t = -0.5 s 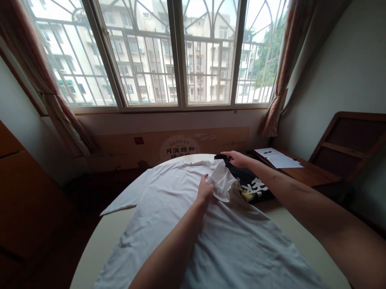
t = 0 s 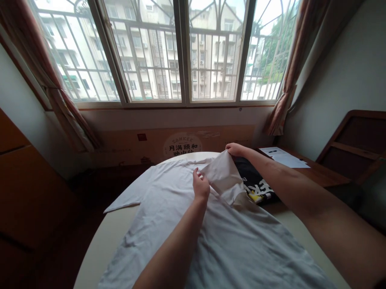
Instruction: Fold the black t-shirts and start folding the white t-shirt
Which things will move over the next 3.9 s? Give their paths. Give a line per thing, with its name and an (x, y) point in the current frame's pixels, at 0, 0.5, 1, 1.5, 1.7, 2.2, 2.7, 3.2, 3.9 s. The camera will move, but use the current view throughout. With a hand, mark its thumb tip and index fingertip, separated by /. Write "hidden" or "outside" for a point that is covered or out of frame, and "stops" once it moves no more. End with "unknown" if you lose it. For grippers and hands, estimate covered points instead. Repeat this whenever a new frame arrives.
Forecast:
white t-shirt: (188, 215) (189, 214) (192, 215) (191, 221) (192, 219) (197, 215) (200, 213) (197, 217) (193, 214)
left hand: (207, 178)/(201, 167) (246, 209)/(245, 189) (249, 209)/(252, 199) (232, 190)/(237, 182) (232, 180)/(238, 174) (236, 169)/(233, 164) (241, 171)/(233, 163) (235, 175)/(238, 169) (231, 174)/(232, 167)

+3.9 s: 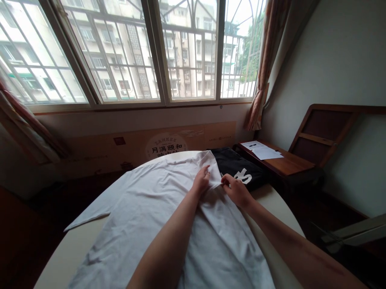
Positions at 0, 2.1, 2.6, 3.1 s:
left hand: (208, 173)/(209, 166) (90, 207)/(93, 216) unknown
right hand: (224, 185)/(222, 184) (230, 179)/(228, 174) (231, 180)/(228, 178) (231, 180)/(227, 179)

